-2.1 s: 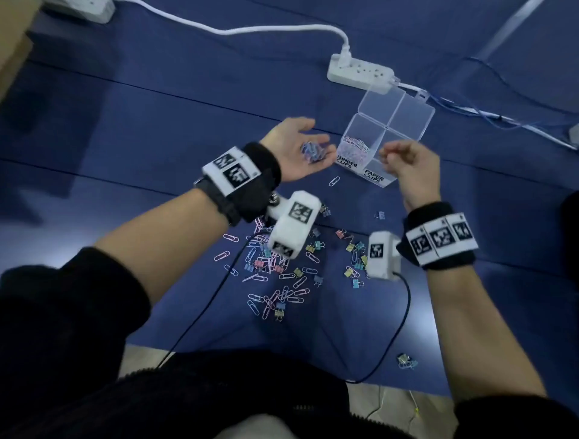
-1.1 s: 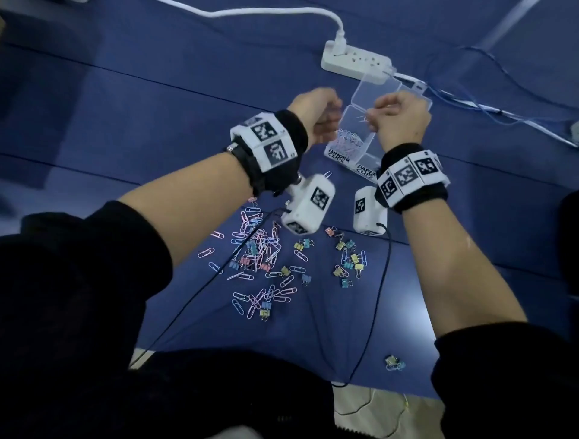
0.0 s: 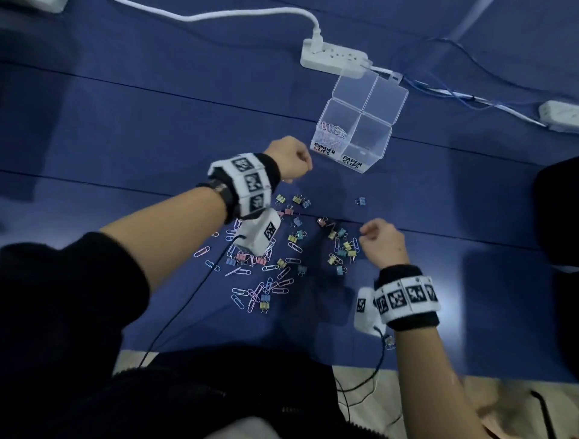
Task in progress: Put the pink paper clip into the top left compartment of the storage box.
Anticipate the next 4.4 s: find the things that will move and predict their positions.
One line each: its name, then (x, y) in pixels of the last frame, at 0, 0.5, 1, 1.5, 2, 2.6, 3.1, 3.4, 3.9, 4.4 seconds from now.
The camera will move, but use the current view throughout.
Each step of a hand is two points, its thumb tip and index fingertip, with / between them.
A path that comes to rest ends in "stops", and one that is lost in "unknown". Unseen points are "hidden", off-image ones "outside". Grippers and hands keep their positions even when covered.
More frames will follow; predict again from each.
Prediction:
bunch of mostly pink paper clips: hidden hidden hidden (241, 238) hidden hidden (227, 252) hidden hidden hidden
left hand: (297, 163)/(310, 171) (323, 247)/(325, 237) (316, 238)/(318, 227) (247, 228)/(238, 224) (276, 242)/(252, 219) (270, 237)/(265, 228) (239, 248)/(233, 255) (242, 256)/(237, 257) (241, 306)/(251, 276) (246, 279)/(243, 275)
right hand: (364, 236)/(360, 231) (348, 246)/(343, 239) (343, 245)/(342, 242) (317, 240)/(310, 232) (289, 262)/(288, 244) (308, 249)/(301, 249) (296, 253)/(298, 266) (275, 259)/(280, 251) (278, 297)/(288, 266) (284, 281)/(286, 282)

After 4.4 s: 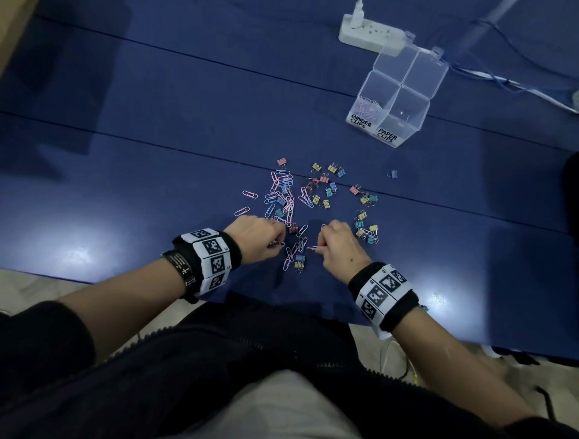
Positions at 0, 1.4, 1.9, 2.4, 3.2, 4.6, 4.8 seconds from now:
bunch of mostly pink paper clips: hidden hidden hidden (285, 220) (260, 219) hidden hidden
small bunch of pink and blue paper clips: hidden hidden hidden (360, 222) hidden (321, 231) (318, 233)
left hand: (283, 239)/(279, 236) (297, 258)/(308, 213) (307, 222)/(305, 218) (302, 208)/(295, 215) (268, 200)/(267, 217) (276, 228)/(250, 217) (279, 234)/(251, 213)
right hand: (317, 244)/(319, 245) (344, 222)/(336, 230) (322, 228)/(323, 226) (344, 219)/(347, 218) (305, 244)/(304, 224) (312, 226)/(301, 224) (306, 223)/(300, 233)

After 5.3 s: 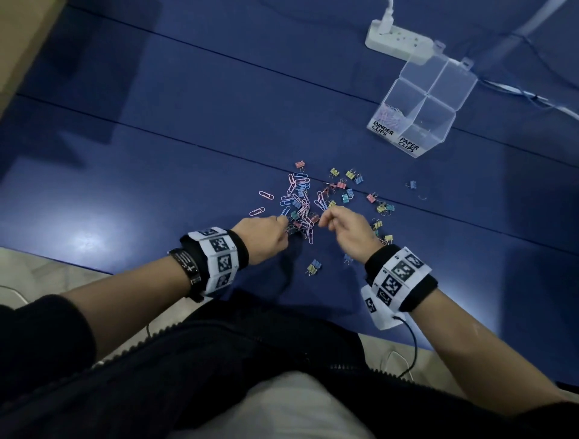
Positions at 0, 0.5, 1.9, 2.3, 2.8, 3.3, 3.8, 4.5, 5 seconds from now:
small bunch of pink and blue paper clips: hidden hidden (374, 209) (363, 228) hidden hidden hidden hidden (340, 209)
left hand: (285, 228)/(278, 231) (263, 195)/(264, 203) (262, 215)/(261, 187) (262, 213)/(254, 213) (263, 201)/(262, 190) (247, 211)/(250, 199) (263, 185)/(259, 188) (266, 201)/(271, 190) (270, 174)/(271, 177)
right hand: (339, 221)/(321, 226) (306, 232)/(314, 219) (356, 207)/(360, 209) (356, 215)/(352, 211) (334, 233)/(347, 232) (330, 220)/(336, 224) (324, 220)/(320, 230) (313, 227)/(313, 232) (337, 220)/(342, 223)

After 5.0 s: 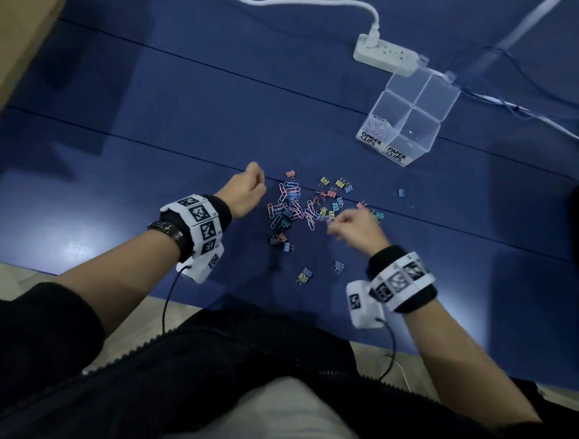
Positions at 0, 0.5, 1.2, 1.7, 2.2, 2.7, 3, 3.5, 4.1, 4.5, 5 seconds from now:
bunch of mostly pink paper clips: hidden hidden hidden hidden (386, 100) (383, 124) stops
small bunch of pink and blue paper clips: (329, 218) hidden hidden (389, 121) hidden hidden hidden hidden hidden hidden hidden
left hand: (261, 184)/(262, 187) (268, 212)/(272, 208) (281, 188)/(281, 191) (361, 87)/(355, 106) (385, 98)/(402, 98) (408, 94)/(412, 106) (371, 114)/(393, 113) (308, 218)/(327, 222) (322, 201)/(329, 202) (308, 187)/(321, 182) (312, 193)/(317, 183)
right hand: (327, 228)/(332, 232) (389, 107)/(395, 107) (380, 140)/(364, 130) (313, 227)/(314, 199) (322, 215)/(323, 221) (340, 225)/(329, 222) (350, 210)/(350, 206) (383, 210)/(382, 200) (378, 222)/(375, 232) (377, 242)/(369, 240) (372, 232)/(380, 234)

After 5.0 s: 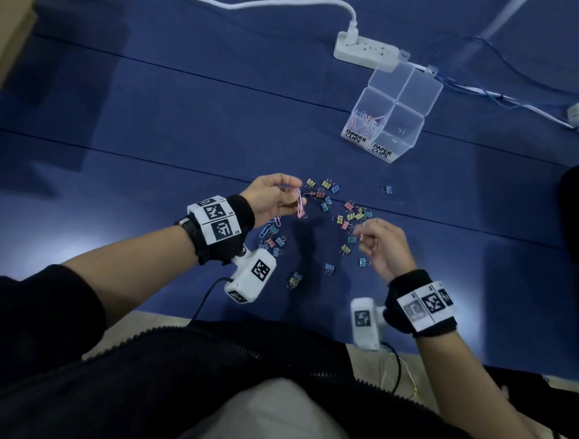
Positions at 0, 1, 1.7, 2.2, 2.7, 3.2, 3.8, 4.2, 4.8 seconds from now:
cluster of pink paper clips: (299, 203) (290, 203) (303, 206) (299, 205) (304, 201) (307, 206) (301, 211) (287, 211) (266, 211)
pink binder clip: (302, 215) hidden hidden (304, 218) (309, 215) (311, 217) (330, 209) hidden hidden
handful of pink and blue paper clips: hidden (322, 240) (338, 217) hidden hidden hidden hidden hidden hidden
left hand: (297, 196)/(301, 186) (286, 199)/(293, 186) (296, 199)/(296, 187) (296, 186)/(295, 186) (299, 200)/(304, 188) (303, 202)/(314, 198) (303, 209)/(318, 195) (261, 199)/(264, 208) (266, 216)/(261, 211)
right hand: (360, 231)/(367, 234) (302, 209)/(304, 217) (313, 207)/(313, 211) (309, 212)/(312, 218) (316, 210)/(317, 218) (317, 211)/(315, 218) (332, 202)/(328, 213) (333, 222)/(329, 224) (281, 211)/(286, 205)

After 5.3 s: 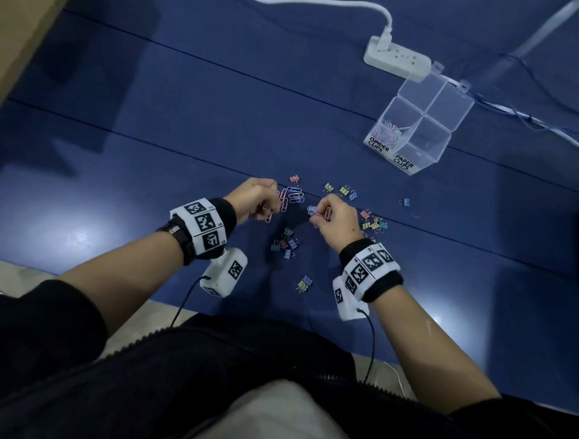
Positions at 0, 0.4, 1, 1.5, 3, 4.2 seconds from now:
cluster of pink paper clips: (267, 212) hidden hidden hidden (284, 198) (292, 205)
handful of pink and blue paper clips: (326, 214) (341, 223) (356, 239) hidden (355, 236) hidden
left hand: (273, 209)/(267, 199) (276, 203)/(274, 196) (289, 203)/(282, 192) (273, 209)/(265, 213) (291, 189)/(285, 188) (298, 203)/(300, 197)
right hand: (313, 216)/(318, 213) (325, 223)/(326, 207) (371, 199)/(373, 224) (320, 184)/(313, 193) (353, 220)/(345, 221) (323, 213)/(331, 210)

